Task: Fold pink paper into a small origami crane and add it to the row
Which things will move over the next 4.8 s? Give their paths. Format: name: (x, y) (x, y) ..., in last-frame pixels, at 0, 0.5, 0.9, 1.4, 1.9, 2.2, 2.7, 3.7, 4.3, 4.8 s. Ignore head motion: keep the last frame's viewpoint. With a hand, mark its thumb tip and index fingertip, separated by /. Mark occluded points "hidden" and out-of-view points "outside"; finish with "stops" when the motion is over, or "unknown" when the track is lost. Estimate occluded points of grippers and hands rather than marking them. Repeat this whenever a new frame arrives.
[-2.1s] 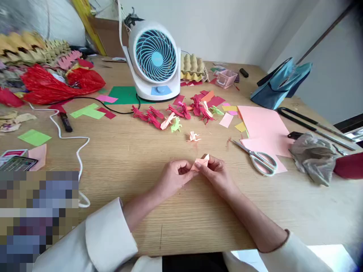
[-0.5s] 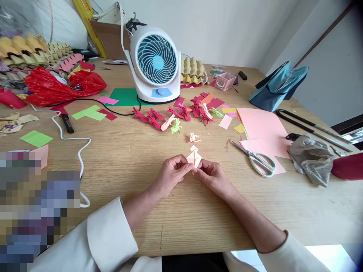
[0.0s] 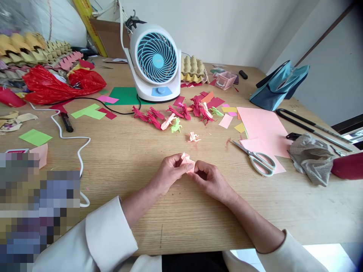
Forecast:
left hand: (196, 165)/(184, 171) (197, 168)/(186, 171) (195, 165)/(186, 169) (192, 160)/(183, 166) (191, 158)/(183, 165) (192, 161)/(185, 170) (194, 161)/(186, 167) (196, 166)/(186, 170) (196, 164)/(187, 171) (193, 163)/(185, 169)
right hand: (189, 173)/(197, 180) (194, 167)/(197, 170) (194, 166)/(196, 171) (190, 171)/(195, 176) (190, 174)/(195, 180) (188, 173)/(193, 178) (189, 175)/(197, 181) (196, 169)/(199, 173) (200, 159)/(201, 166) (197, 163)/(198, 164)

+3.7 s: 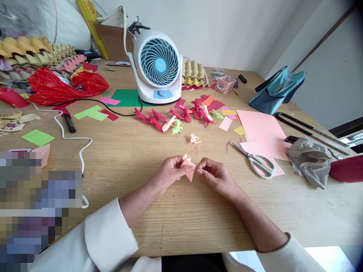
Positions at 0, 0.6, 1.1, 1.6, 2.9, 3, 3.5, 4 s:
pink folded origami paper: (188, 167) (195, 165) (194, 164) (195, 164) (196, 174) (196, 176) (192, 178) (189, 173)
left hand: (197, 167)/(187, 171) (196, 166)/(188, 172) (194, 164)/(186, 171) (196, 168)/(190, 162) (190, 169)/(198, 168) (192, 169)/(197, 167) (191, 165)/(189, 169) (194, 166)/(189, 156)
right hand: (197, 170)/(200, 175) (200, 161)/(202, 167) (198, 164)/(199, 166) (197, 165)/(199, 162) (198, 166)/(195, 162) (198, 166)/(196, 163) (199, 173)/(193, 168) (201, 174)/(197, 177)

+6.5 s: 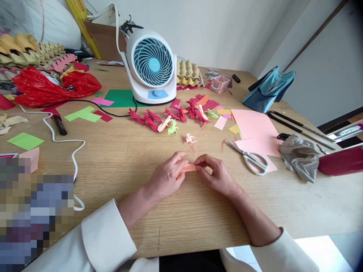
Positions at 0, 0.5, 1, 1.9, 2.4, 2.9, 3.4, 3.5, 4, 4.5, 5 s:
left hand: (180, 170)/(189, 165) (187, 169)/(190, 167) (181, 168)/(187, 168) (187, 171)/(186, 172) (187, 170)/(186, 171) (184, 167)/(186, 169) (187, 168)/(188, 170) (187, 168)/(188, 170) (187, 169)/(187, 173) (188, 171)/(186, 174) (192, 167)/(191, 165)
right hand: (198, 167)/(195, 167) (198, 169)/(197, 174) (202, 168)/(200, 172) (198, 167)/(198, 173) (199, 167)/(199, 172) (202, 161)/(199, 164) (193, 165)/(194, 167) (194, 165)/(194, 167) (196, 164)/(195, 169) (194, 170)/(193, 174) (197, 161)/(195, 156)

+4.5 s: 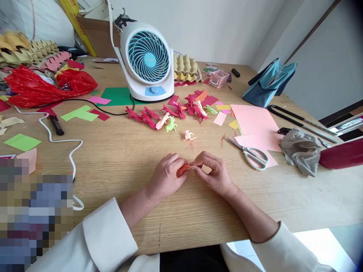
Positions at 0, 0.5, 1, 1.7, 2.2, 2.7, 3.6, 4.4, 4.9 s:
pink folded origami paper: (184, 168) (188, 166) (190, 168) (191, 169) (192, 169) (191, 169) (195, 164) (196, 163) (193, 159)
left hand: (187, 168)/(185, 171) (191, 164)/(190, 162) (188, 163)/(189, 163) (189, 164)/(190, 166) (189, 166)/(187, 169) (188, 167)/(188, 172) (186, 167)/(186, 172) (187, 165)/(186, 168) (184, 163)/(186, 165)
right hand: (193, 167)/(192, 171) (196, 158)/(194, 153) (193, 164)/(192, 156) (192, 164)/(194, 164) (192, 162)/(195, 164) (190, 165)/(194, 166) (197, 158)/(199, 161) (193, 165)/(194, 167) (197, 158)/(196, 151)

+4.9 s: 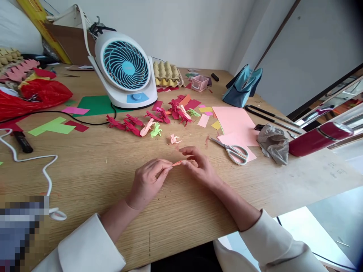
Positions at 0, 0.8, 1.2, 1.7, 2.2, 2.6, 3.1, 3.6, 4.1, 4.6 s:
pink folded origami paper: (178, 163) (176, 163) (177, 165) (175, 165) (174, 166) (173, 167) (175, 168) (176, 169) (177, 172) (175, 176)
left hand: (169, 167)/(171, 170) (173, 170)/(173, 166) (170, 169)/(173, 167) (171, 163)/(171, 169) (173, 164)/(174, 164) (175, 170)/(174, 161) (168, 173)/(170, 180) (169, 175)/(173, 180) (169, 177)/(167, 182) (176, 170)/(180, 174)
right hand: (181, 161)/(180, 154) (179, 163)/(179, 157) (178, 168)/(177, 163) (179, 167)/(179, 166) (179, 163)/(177, 165) (177, 162)/(177, 170) (179, 165)/(183, 168) (180, 164)/(182, 166) (185, 157)/(186, 160) (181, 163)/(184, 166)

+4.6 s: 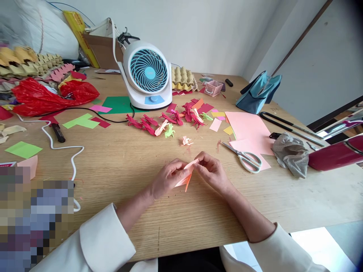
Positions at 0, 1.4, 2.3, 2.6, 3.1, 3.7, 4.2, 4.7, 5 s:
pink folded origami paper: (187, 175) (186, 185) (180, 186) (180, 187) (183, 187) (185, 189) (187, 173) (185, 169) (185, 169)
left hand: (189, 170)/(192, 174) (191, 170)/(193, 179) (193, 171)/(193, 178) (191, 170)/(189, 179) (191, 171)/(185, 183) (186, 171)/(181, 184) (190, 169)/(189, 165) (188, 168)/(189, 162) (186, 168)/(191, 162)
right hand: (194, 164)/(196, 167) (194, 167)/(193, 171) (193, 168)/(191, 173) (190, 170)/(190, 171) (192, 168)/(191, 173) (190, 171)/(190, 174) (198, 165)/(195, 166) (195, 169)/(193, 169) (194, 170)/(192, 171)

